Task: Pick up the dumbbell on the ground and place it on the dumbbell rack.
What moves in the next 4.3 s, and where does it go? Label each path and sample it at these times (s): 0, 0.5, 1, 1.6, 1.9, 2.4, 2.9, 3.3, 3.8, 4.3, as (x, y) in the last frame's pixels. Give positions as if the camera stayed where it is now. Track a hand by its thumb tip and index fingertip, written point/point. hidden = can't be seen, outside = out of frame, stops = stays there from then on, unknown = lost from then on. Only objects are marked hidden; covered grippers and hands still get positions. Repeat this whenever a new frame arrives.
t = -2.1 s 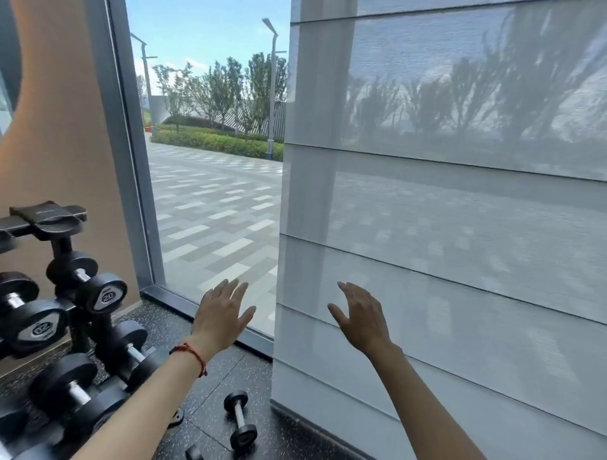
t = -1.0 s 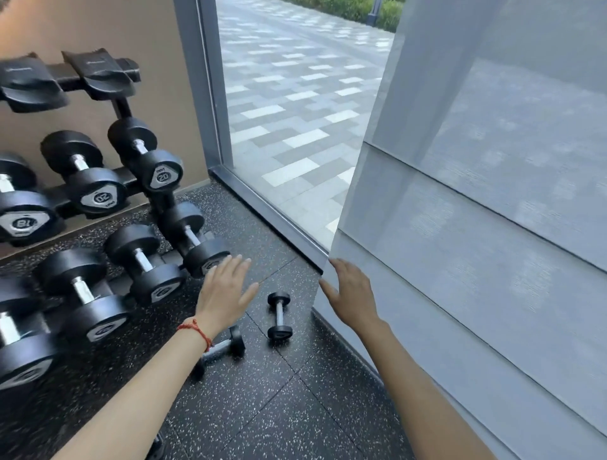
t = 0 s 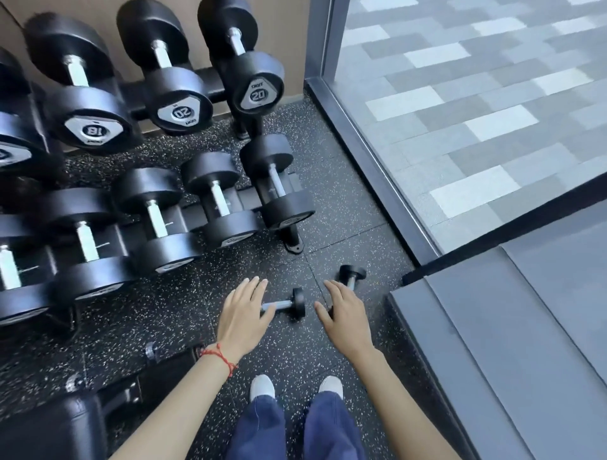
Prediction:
black dumbbell with thicker heads (4 kg): (276, 305) (276, 305) (276, 305) (276, 305) (276, 305) (276, 304) (278, 309) (283, 313) (279, 321) (252, 318)
left hand: (273, 298)/(263, 273) (273, 302)/(268, 296) (268, 306)/(269, 306) (270, 308)/(273, 306) (272, 305)/(272, 302) (272, 303)/(270, 300) (273, 310)/(272, 308) (278, 315)/(277, 312) (273, 326)/(272, 322) (248, 322)/(245, 320)
right hand: (316, 299)/(325, 277) (304, 298)/(309, 288) (290, 307)/(293, 302) (284, 309)/(282, 309) (283, 304)/(280, 305) (281, 302)/(281, 303) (284, 309)/(282, 310) (288, 310)/(290, 312) (288, 323)/(289, 322) (267, 314)/(271, 314)

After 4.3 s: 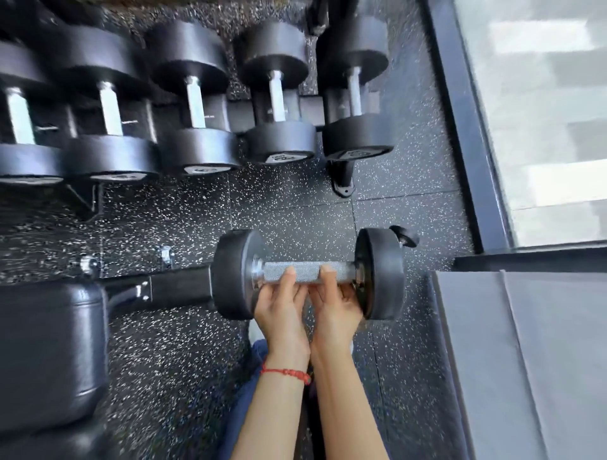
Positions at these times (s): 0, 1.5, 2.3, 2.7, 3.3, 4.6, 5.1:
black dumbbell with thicker heads (4 kg): (308, 272) outside outside outside outside outside outside
left hand: (292, 270)/(290, 266) outside outside outside outside outside outside
right hand: (319, 267)/(323, 268) outside outside outside outside outside outside

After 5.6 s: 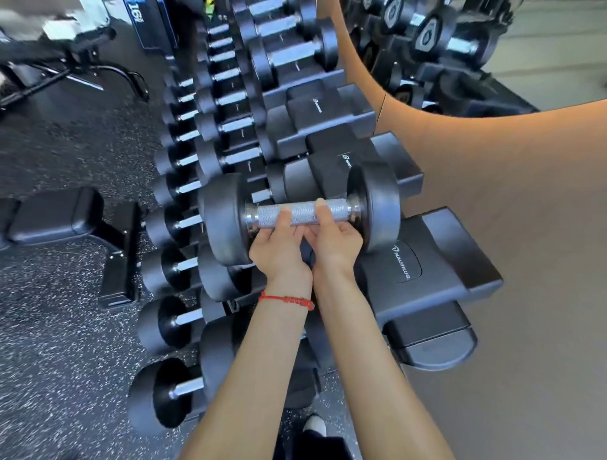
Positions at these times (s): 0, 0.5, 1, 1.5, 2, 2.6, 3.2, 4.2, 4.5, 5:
black dumbbell with thicker heads (4 kg): (302, 213) (315, 177) (329, 132) (331, 104) (321, 96) (314, 102) (313, 106) (314, 100) (310, 96) (310, 96)
left hand: (291, 210)/(293, 211) (302, 169)/(302, 172) (322, 121)/(324, 123) (330, 90)/(333, 95) (318, 83)/(320, 85) (313, 89)/(313, 93) (309, 95)/(313, 100) (311, 94)/(317, 101) (309, 98)/(308, 107) (266, 122)/(273, 128)
right hand: (314, 203)/(314, 222) (326, 162)/(325, 176) (343, 115)/(345, 120) (346, 87)/(345, 91) (331, 78)/(332, 83) (323, 85)/(326, 88) (321, 90)/(322, 98) (325, 89)/(328, 92) (329, 91)/(328, 94) (296, 114)/(293, 130)

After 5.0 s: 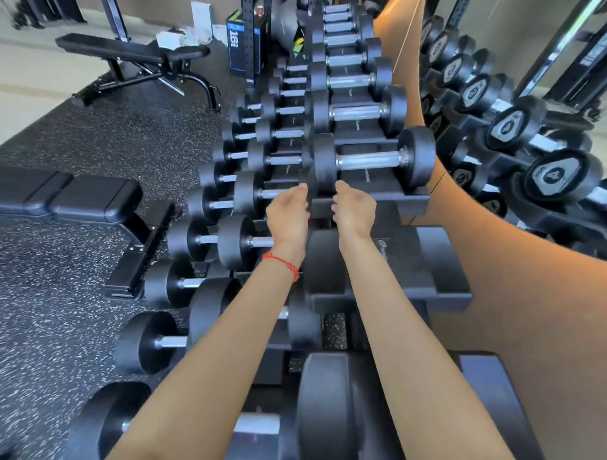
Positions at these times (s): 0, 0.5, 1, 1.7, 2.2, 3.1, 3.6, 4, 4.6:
left hand: (303, 187)/(308, 196) (156, 274)/(154, 265) (26, 400)/(14, 380) outside outside outside outside outside outside
right hand: (339, 186)/(330, 203) (190, 261)/(208, 245) (67, 365)/(83, 334) outside outside outside outside outside outside

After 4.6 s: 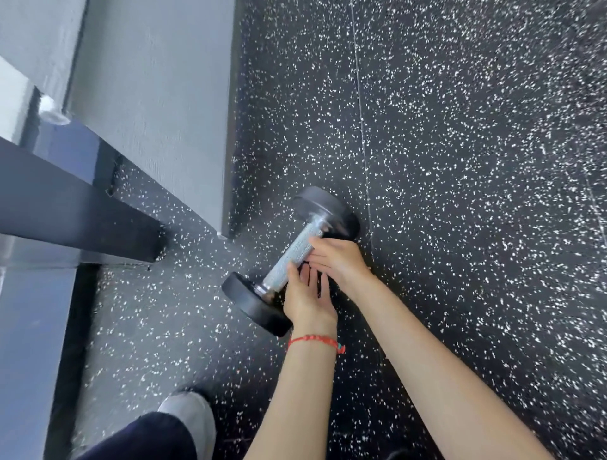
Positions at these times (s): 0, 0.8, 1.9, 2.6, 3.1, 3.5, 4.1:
black dumbbell with thin heads (2 kg): (293, 258) (301, 252) (356, 224) hidden hidden hidden hidden
left hand: (297, 264)/(306, 266) (295, 250)/(301, 255) (342, 219)/(339, 223) unknown
right hand: (310, 242)/(306, 245) (310, 245)/(310, 245) (373, 223)/(370, 222) unknown

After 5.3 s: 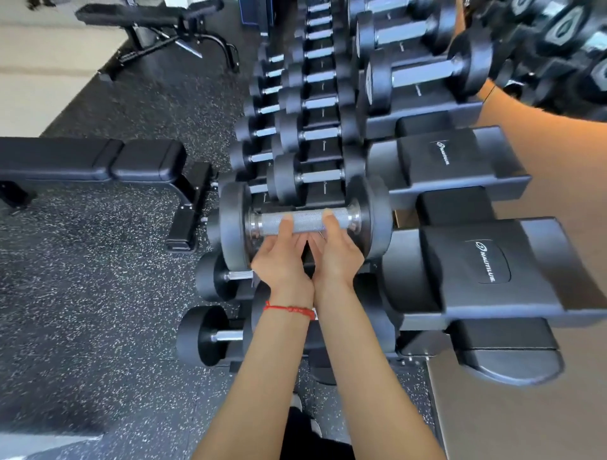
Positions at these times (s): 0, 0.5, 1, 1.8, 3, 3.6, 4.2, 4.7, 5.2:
black dumbbell with thin heads (2 kg): (304, 221) (347, 175) (406, 147) (424, 156) (430, 155) (430, 147) stops
left hand: (291, 218)/(296, 223) (344, 160)/(346, 164) (422, 127)/(425, 132) (441, 132)/(443, 140) (440, 136)/(447, 140) (449, 144)/(455, 146) (416, 164)/(424, 164) (274, 236)/(273, 236) (133, 341)/(121, 331)
right hand: (319, 215)/(315, 221) (372, 158)/(369, 163) (448, 124)/(441, 128) (464, 127)/(460, 134) (466, 129)/(468, 135) (472, 138)/(465, 155) (447, 161)/(437, 168) (302, 231)/(304, 218) (189, 304)/(191, 285)

